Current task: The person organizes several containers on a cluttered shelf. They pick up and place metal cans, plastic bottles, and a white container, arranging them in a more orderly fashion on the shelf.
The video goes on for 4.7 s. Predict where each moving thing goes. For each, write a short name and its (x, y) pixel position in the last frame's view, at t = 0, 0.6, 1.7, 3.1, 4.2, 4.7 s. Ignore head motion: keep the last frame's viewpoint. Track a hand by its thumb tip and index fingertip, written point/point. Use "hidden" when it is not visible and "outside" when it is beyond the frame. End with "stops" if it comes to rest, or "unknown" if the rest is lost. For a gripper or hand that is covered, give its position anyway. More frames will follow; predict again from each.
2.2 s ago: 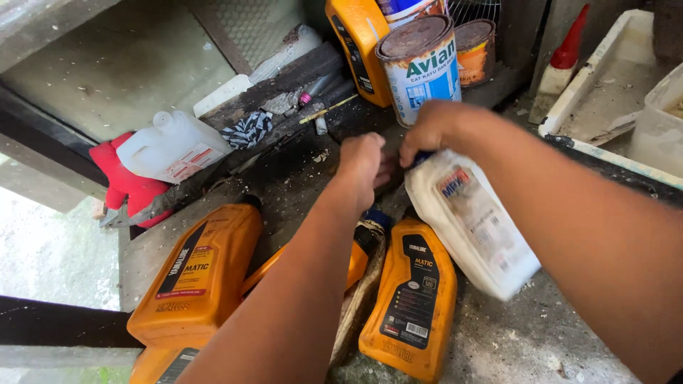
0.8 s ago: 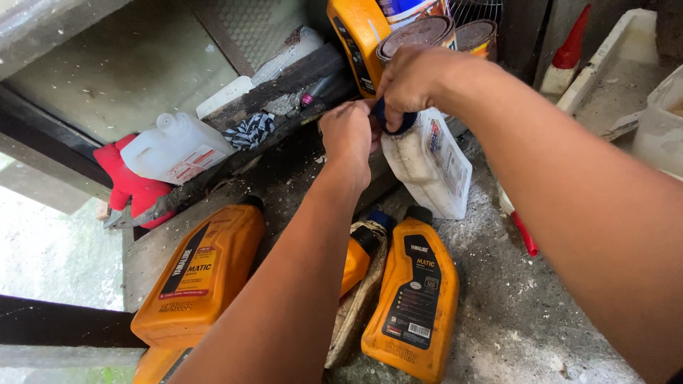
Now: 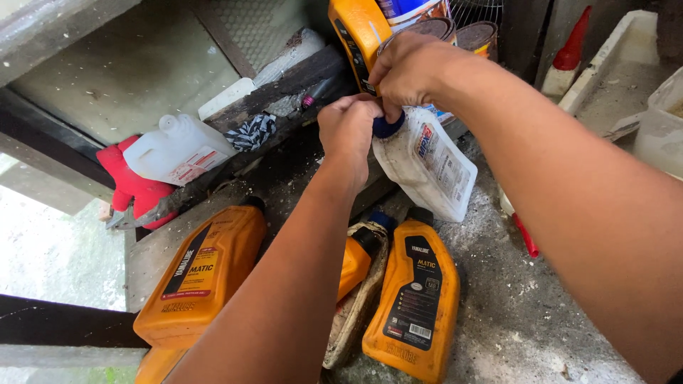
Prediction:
white oil bottle with blue cap: (427, 165) (427, 166) (402, 154) (357, 110) stops
left hand: (380, 112)/(379, 99) (388, 112)/(363, 93) (339, 56)/(323, 68) (307, 20)/(277, 40) (308, 88)/(327, 94) (314, 86)/(317, 101)
right hand: (393, 121)/(371, 89) (397, 122)/(374, 93) (354, 116)/(361, 75) (331, 117)/(367, 60) (328, 101)/(365, 82) (343, 124)/(381, 80)

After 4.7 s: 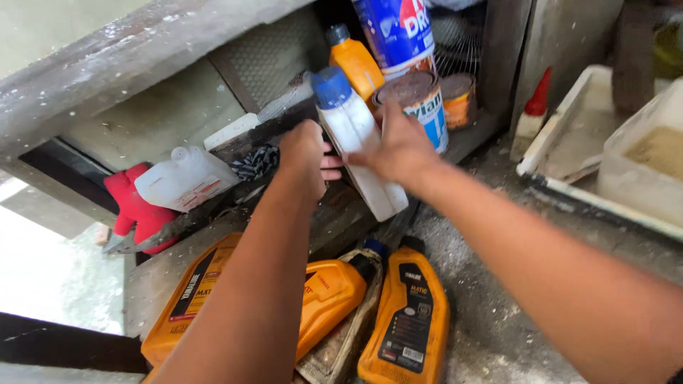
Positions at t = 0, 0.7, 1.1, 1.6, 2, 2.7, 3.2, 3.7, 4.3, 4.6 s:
white oil bottle with blue cap: (359, 149) (361, 148) (345, 148) (325, 145) (319, 151) (340, 153) (335, 153) (324, 147) (319, 139) (322, 145)
left hand: (317, 127)/(318, 138) (321, 118)/(336, 136) (327, 108)/(329, 127) (323, 114)/(300, 137) (318, 122)/(284, 140) (319, 112)/(319, 135) (314, 113)/(312, 137) (315, 124)/(311, 136) (315, 120)/(306, 132) (319, 125)/(310, 136)
right hand: (343, 161)/(376, 124) (346, 160)/(388, 112) (328, 157)/(364, 117) (321, 162)/(337, 130) (317, 166)/(325, 131) (324, 156)/(359, 124) (322, 155)/(349, 127) (313, 157)/(336, 126) (305, 150)/(336, 116) (303, 156)/(336, 119)

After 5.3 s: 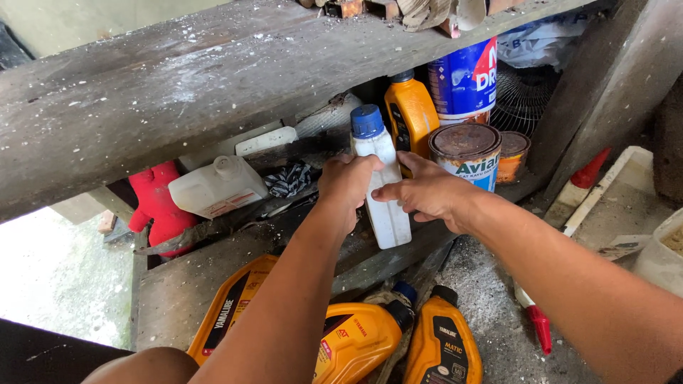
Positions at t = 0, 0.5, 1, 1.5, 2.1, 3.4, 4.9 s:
white oil bottle with blue cap: (381, 181) (385, 178) (380, 178) (380, 173) (380, 176) (380, 179) (383, 164)

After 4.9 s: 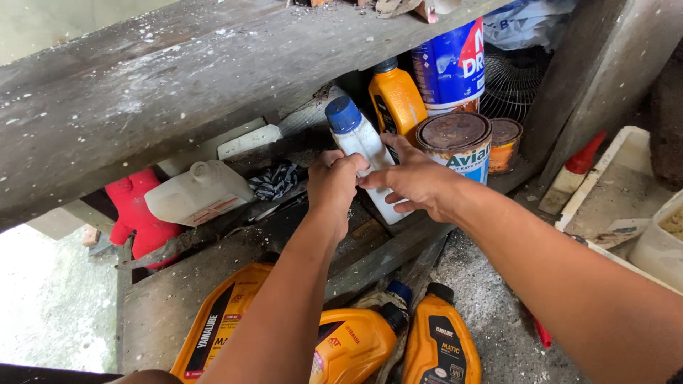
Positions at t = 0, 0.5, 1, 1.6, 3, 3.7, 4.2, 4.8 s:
white oil bottle with blue cap: (368, 162) (367, 159) (364, 155) (363, 149) (367, 123) (376, 127) stops
left hand: (364, 165)/(354, 166) (368, 158)/(359, 154) (371, 150)/(354, 149) (371, 129)/(345, 148) (363, 122)/(340, 121) (366, 129)/(357, 93) (353, 121)/(355, 91) (372, 146)/(357, 103)
right hand: (360, 184)/(383, 141) (358, 178)/(377, 139) (363, 168)/(377, 127) (359, 170)/(376, 139) (378, 181)/(392, 144) (384, 197)/(398, 164) (381, 195)/(390, 170) (376, 190)/(387, 162)

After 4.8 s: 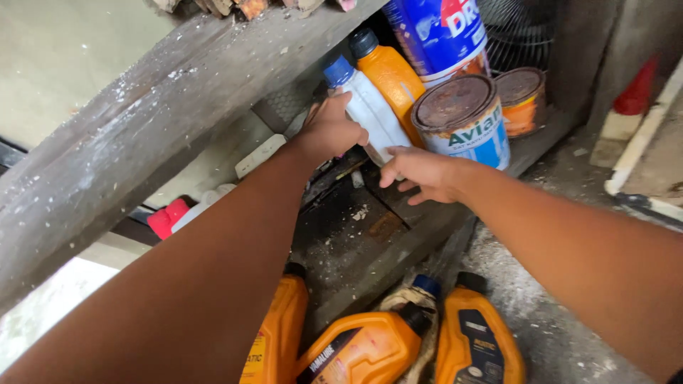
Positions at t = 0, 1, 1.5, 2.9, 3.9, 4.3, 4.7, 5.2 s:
white oil bottle with blue cap: (371, 115) (306, 269) stops
orange Yamalube oil bottle with black cap: (478, 337) (478, 337) (478, 337) (483, 349) (475, 314) (457, 251) (440, 225) (415, 210)
left hand: (367, 138)/(346, 94) (411, 237)/(402, 229) (407, 278)/(410, 263) (447, 309)/(431, 285) (448, 275)/(427, 234) (445, 256)/(407, 193) (426, 231)/(362, 169) (386, 223)/(336, 172)
right hand: (374, 186)/(390, 150) (403, 255)/(408, 230) (400, 282)/(402, 253) (452, 294)/(468, 270) (432, 260)/(445, 211) (431, 238)/(402, 171) (404, 193)/(407, 128) (430, 256)/(429, 192)

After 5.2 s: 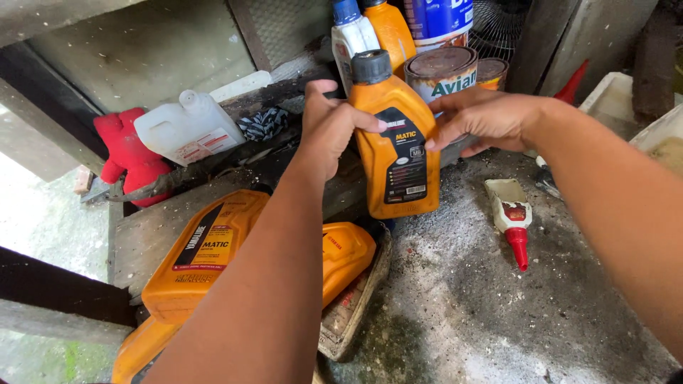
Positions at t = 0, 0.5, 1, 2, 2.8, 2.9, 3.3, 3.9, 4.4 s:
orange Yamalube oil bottle with black cap: (396, 144) (386, 133) (389, 96) (384, 100) (394, 96) (393, 96) (386, 99) (372, 106) (356, 107)
left hand: (382, 127)/(337, 87) (363, 107)/(316, 94) (384, 124)/(372, 108) (389, 116)/(363, 115) (403, 92)/(343, 103) (405, 94)/(340, 101) (393, 100)/(330, 100) (377, 106)/(320, 110) (355, 109)/(297, 112)
right hand: (417, 154)/(417, 118) (411, 137)/(418, 116) (389, 114)/(425, 90) (397, 128)/(406, 112) (400, 131)/(399, 118) (398, 130)/(396, 119) (393, 134)/(390, 129) (391, 134)/(388, 135) (385, 133)/(386, 132)

